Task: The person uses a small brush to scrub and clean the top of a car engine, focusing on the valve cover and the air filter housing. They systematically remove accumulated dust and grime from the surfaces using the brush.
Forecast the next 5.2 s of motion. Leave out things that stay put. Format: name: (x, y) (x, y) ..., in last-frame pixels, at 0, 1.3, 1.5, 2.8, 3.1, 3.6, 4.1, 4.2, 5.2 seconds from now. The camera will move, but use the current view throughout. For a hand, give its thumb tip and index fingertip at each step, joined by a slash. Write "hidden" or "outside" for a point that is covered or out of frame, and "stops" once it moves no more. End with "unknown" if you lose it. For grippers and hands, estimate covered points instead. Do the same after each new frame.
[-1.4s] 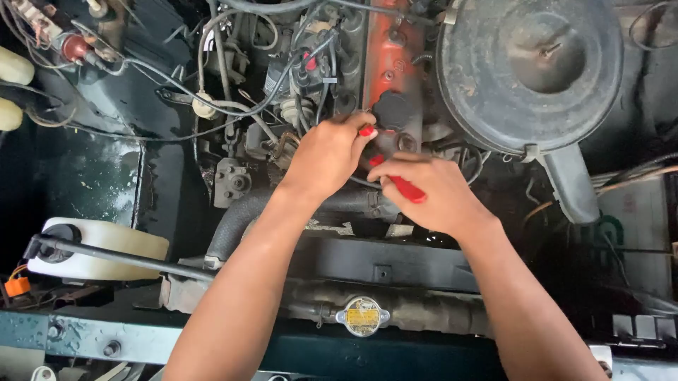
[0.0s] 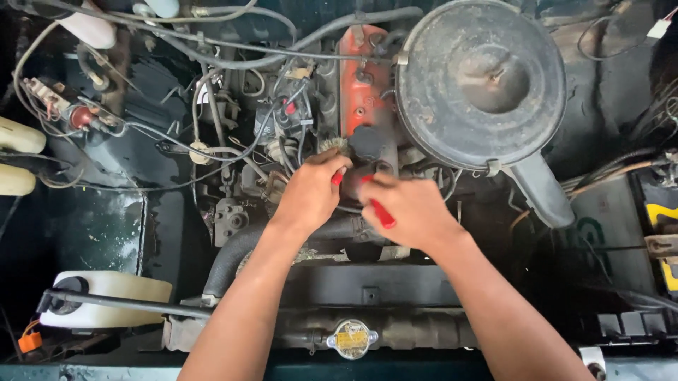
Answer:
red-tipped brush with pale bristles: (336, 163) (328, 164) (327, 185) (328, 165) (332, 164) (336, 174) (340, 179) (342, 180) (344, 175)
red-handled brush with black bristles: (373, 198) (407, 174) (407, 174) (410, 171) (415, 170) (397, 193) (408, 200) (412, 195) (406, 195)
left hand: (340, 172)/(351, 167) (333, 173)/(343, 169) (338, 188)/(349, 184) (330, 171)/(341, 171) (336, 170)/(340, 170) (344, 177)/(348, 174) (351, 181)/(353, 174) stops
right hand: (370, 206)/(372, 207) (401, 174)/(399, 173) (401, 173)/(396, 174) (396, 164)/(398, 191) (405, 172)/(419, 196) (401, 202)/(412, 216) (400, 204)/(417, 211) (398, 193)/(413, 202) (398, 196)/(410, 212)

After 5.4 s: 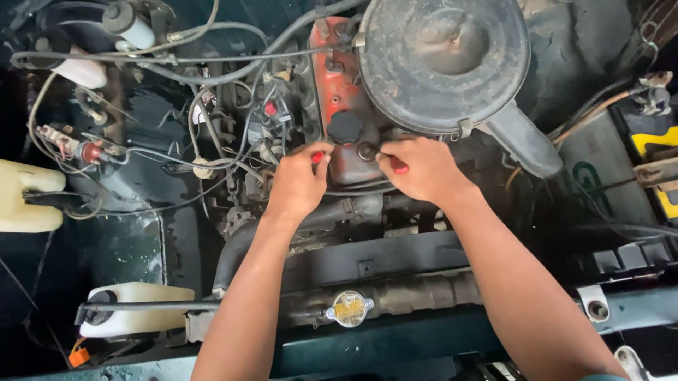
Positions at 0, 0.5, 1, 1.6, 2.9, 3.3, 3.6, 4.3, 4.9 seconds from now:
red-tipped brush with pale bristles: (320, 153) (312, 150) (321, 153) (338, 170) (364, 177) (355, 170) (351, 167) (328, 159) (335, 169)
red-handled brush with black bristles: (392, 161) (387, 175) (372, 172) (395, 161) (391, 156) (391, 155) (392, 152) (383, 158) (379, 165)
left hand: (323, 157)/(330, 151) (316, 156)/(321, 155) (331, 156)/(339, 153) (339, 181)/(354, 179) (356, 198)/(379, 192) (348, 187)/(365, 183) (349, 178)/(368, 173) (326, 167)/(337, 163) (328, 175)/(341, 169)
right hand: (383, 160)/(400, 170) (382, 172)/(401, 185) (365, 172)/(380, 187) (394, 159)/(409, 170) (387, 155)/(402, 166) (386, 150)/(405, 164) (383, 147)/(403, 162) (377, 158)/(368, 163) (374, 164)/(369, 170)

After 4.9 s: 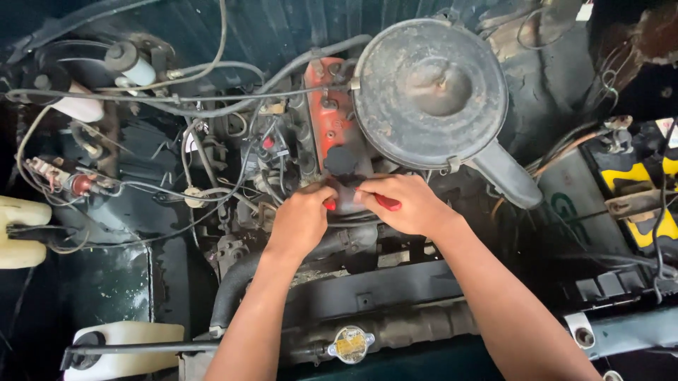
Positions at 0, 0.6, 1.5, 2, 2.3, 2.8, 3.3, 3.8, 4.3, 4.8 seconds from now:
red-tipped brush with pale bristles: (328, 198) (330, 198) (327, 195) (326, 194) (320, 183) (327, 183) (329, 187) (332, 192) (317, 187) (357, 207)
red-handled brush with black bristles: (372, 196) (376, 188) (388, 185) (380, 178) (382, 189) (378, 183) (390, 180) (380, 190) (379, 199) (382, 197)
left hand: (321, 204)/(334, 198) (324, 206)/(336, 198) (321, 200)/(336, 195) (323, 198)/(336, 194) (319, 183)/(332, 177) (334, 183)/(338, 180) (335, 188)/(339, 183) (336, 193)/(347, 188) (325, 191)/(331, 187) (364, 212)/(376, 212)
right hand: (367, 195)/(362, 200) (370, 196)/(369, 189) (384, 190)/(387, 201) (373, 182)/(368, 185) (375, 194)/(375, 203) (369, 187)/(363, 188) (379, 181)/(376, 182) (374, 194)/(371, 202) (381, 202)/(385, 212) (385, 201)/(393, 211)

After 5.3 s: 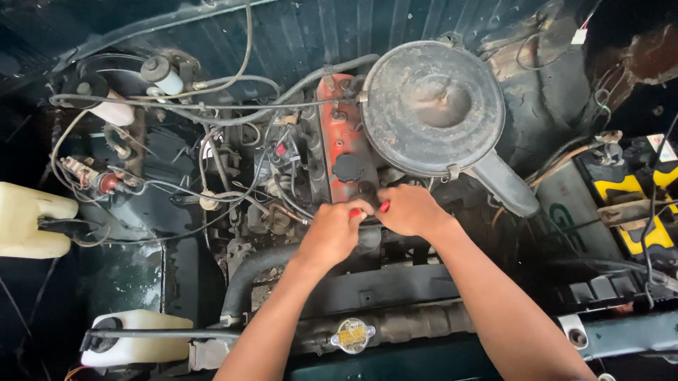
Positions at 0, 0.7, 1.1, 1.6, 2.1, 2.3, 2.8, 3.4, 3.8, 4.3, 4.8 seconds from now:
red-tipped brush with pale bristles: (358, 208) (330, 198) (330, 197) (328, 197) (326, 201) (326, 205) (328, 201) (323, 189) (320, 191) (329, 199) (336, 212)
red-handled brush with black bristles: (382, 205) (382, 188) (373, 198) (377, 190) (368, 202) (374, 203) (368, 205) (366, 198) (376, 198) (374, 203) (373, 207)
left hand: (361, 215)/(372, 216) (333, 204)/(345, 203) (333, 202)/(344, 198) (332, 203)/(343, 199) (331, 203)/(343, 200) (329, 206)/(343, 201) (332, 206)/(344, 202) (326, 195)/(335, 191) (324, 195)/(331, 190) (331, 202)/(340, 201) (335, 216)/(343, 218)
right hand: (385, 206)/(391, 220) (372, 190)/(375, 188) (367, 205)/(364, 208) (366, 194)/(363, 194) (361, 204)/(357, 208) (368, 205)/(368, 214) (359, 208)/(361, 213) (362, 201)/(368, 212) (368, 204)/(377, 219) (367, 211)/(375, 219) (365, 206)/(386, 220)

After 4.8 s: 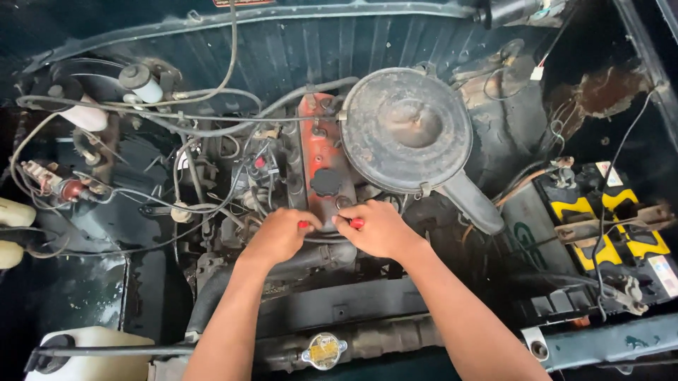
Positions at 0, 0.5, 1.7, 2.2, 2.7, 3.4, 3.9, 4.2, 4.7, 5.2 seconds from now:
red-tipped brush with pale bristles: (312, 224) (304, 219) (294, 217) (300, 215) (307, 219) (325, 227) (285, 196) (300, 193) (298, 190) (305, 190)
red-handled brush with black bristles: (349, 220) (355, 219) (361, 214) (366, 207) (354, 200) (371, 198) (373, 188) (372, 207) (351, 226) (354, 226)
left hand: (311, 228)/(319, 231) (310, 227)/(318, 227) (307, 222)/(305, 225) (310, 223)/(316, 222) (322, 222)/(326, 220) (334, 235)/(336, 238) (299, 196)/(303, 194) (306, 199)/(309, 195) (303, 194)/(306, 189) (311, 194)/(314, 189)
right hand: (341, 219)/(361, 233) (340, 224)/(354, 235) (348, 212)/(351, 228) (350, 198)/(353, 220) (337, 194)/(347, 210) (354, 191)/(361, 208) (363, 178)/(355, 187) (360, 206)/(362, 227) (339, 231)/(342, 232) (346, 226)/(340, 229)

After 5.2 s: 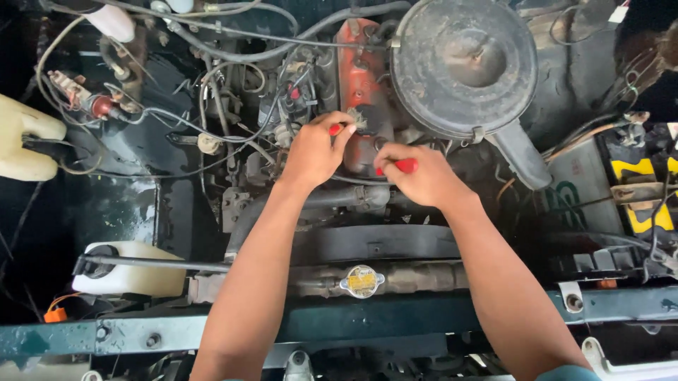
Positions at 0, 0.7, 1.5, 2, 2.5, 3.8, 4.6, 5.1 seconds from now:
red-tipped brush with pale bristles: (345, 124) (328, 121) (340, 161) (344, 150) (362, 154) (326, 120) (329, 125) (330, 125)
red-handled brush with black bristles: (394, 166) (388, 156) (417, 137) (405, 143) (406, 134) (359, 162) (367, 166) (374, 162)
left hand: (353, 128)/(354, 124) (333, 123)/(335, 122) (350, 170)/(356, 164) (351, 161)/(357, 156) (362, 159)/(371, 155) (336, 126)/(341, 120) (335, 127)/(342, 122) (335, 129)/(343, 126)
right hand: (386, 165)/(378, 169) (384, 162)/(384, 154) (408, 140)/(400, 134) (400, 144)/(391, 138) (398, 133)/(391, 128) (349, 162)/(356, 163) (349, 167)/(362, 164) (359, 157)/(376, 160)

